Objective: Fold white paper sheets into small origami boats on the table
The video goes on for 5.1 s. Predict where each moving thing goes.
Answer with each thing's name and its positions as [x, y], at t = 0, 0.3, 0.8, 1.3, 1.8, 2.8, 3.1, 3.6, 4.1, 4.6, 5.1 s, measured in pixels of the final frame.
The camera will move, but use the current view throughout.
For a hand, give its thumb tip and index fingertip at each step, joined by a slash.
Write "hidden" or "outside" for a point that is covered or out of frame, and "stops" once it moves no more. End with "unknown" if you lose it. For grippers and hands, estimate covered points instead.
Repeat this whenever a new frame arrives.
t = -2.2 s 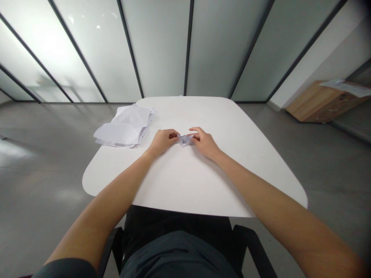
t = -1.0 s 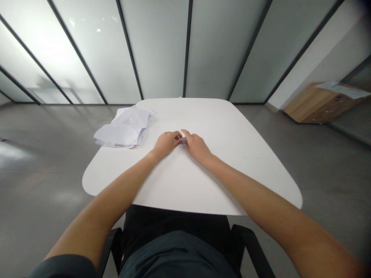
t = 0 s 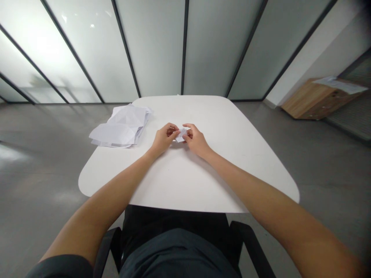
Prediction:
right hand: [182, 135]/[182, 126] [184, 131]/[186, 125] [184, 131]/[180, 128] [181, 130]/[180, 127] [177, 135]/[180, 123] [182, 136]/[179, 127] [182, 135]/[179, 127] [187, 130]/[183, 127] [187, 132]/[185, 128] [185, 131]/[184, 131] [188, 129]/[188, 129]

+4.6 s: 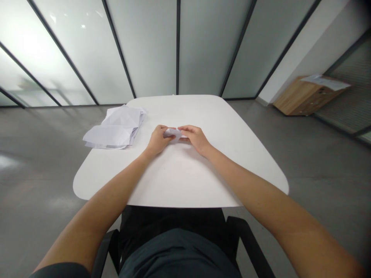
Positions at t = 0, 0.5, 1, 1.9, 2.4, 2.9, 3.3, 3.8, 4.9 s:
white origami paper boat: [173, 134] [177, 128] [177, 128] [181, 132] [181, 129] [180, 132] [179, 139] [175, 132] [177, 127]
left hand: [174, 137]/[173, 132] [172, 127]/[174, 128] [175, 134]/[175, 123] [174, 133]/[177, 127] [172, 129]/[174, 123] [174, 134]/[174, 126] [176, 138]/[175, 133] [172, 131]/[167, 123] [174, 136]/[171, 122]
right hand: [180, 131]/[179, 130] [182, 128]/[183, 128] [183, 130]/[182, 127] [185, 125]/[180, 128] [186, 127]/[183, 126] [187, 130]/[185, 126] [187, 133]/[183, 128] [185, 121]/[181, 129] [188, 127]/[190, 128]

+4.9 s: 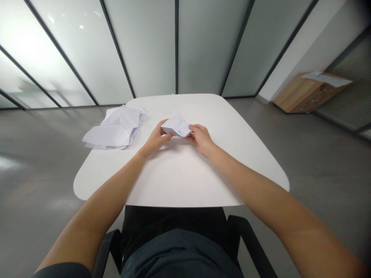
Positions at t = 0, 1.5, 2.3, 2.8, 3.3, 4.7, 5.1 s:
white origami paper boat: [177, 127] [181, 134] [178, 132] [179, 133] [181, 133] [175, 130] [175, 138]
left hand: [174, 135]/[171, 121] [165, 139]/[177, 123] [158, 130]/[165, 122] [164, 133]/[168, 126] [165, 137]/[169, 132] [173, 134]/[171, 133] [180, 137]/[179, 136]
right hand: [188, 126]/[189, 127] [181, 131]/[181, 132] [183, 130]/[187, 135] [181, 131]/[183, 135] [183, 127]/[185, 129] [178, 135]/[176, 132] [178, 137]/[181, 137]

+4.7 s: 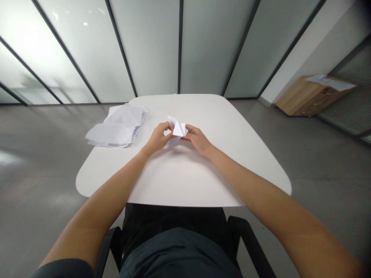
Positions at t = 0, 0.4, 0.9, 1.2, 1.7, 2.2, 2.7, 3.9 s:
white origami paper boat: [177, 130] [177, 137] [179, 131] [177, 137] [180, 135] [186, 136] [183, 132] [183, 130]
left hand: [175, 134]/[174, 132] [183, 137]/[182, 136] [181, 128]/[178, 132] [178, 125]/[180, 134] [180, 125]/[186, 134] [187, 127]/[182, 134] [178, 120]/[176, 129] [174, 121]/[174, 126]
right hand: [180, 135]/[179, 132] [181, 136]/[184, 137] [184, 128]/[186, 132] [176, 137]/[182, 137] [189, 125]/[180, 135] [187, 121]/[182, 135] [192, 117]/[185, 128] [191, 119]/[194, 124]

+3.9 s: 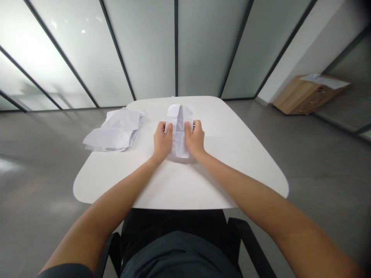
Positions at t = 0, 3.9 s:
right hand: [187, 122]/[190, 126] [187, 117]/[186, 120]

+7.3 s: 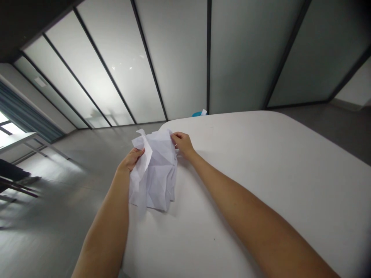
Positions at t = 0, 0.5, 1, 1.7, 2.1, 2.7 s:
stack of creased white paper sheets: [155, 170] [153, 160] [160, 154] [159, 165] [157, 173] [157, 173]
left hand: [147, 151]/[149, 150] [151, 139]/[149, 134] [158, 137]/[155, 129] [160, 169]/[162, 158] [148, 175]/[149, 164] [153, 184]/[156, 169]
right hand: [171, 135]/[171, 139] [171, 134]/[175, 132] [194, 133]/[192, 128] [166, 153]/[167, 144] [165, 155]/[168, 147] [170, 149]/[175, 142]

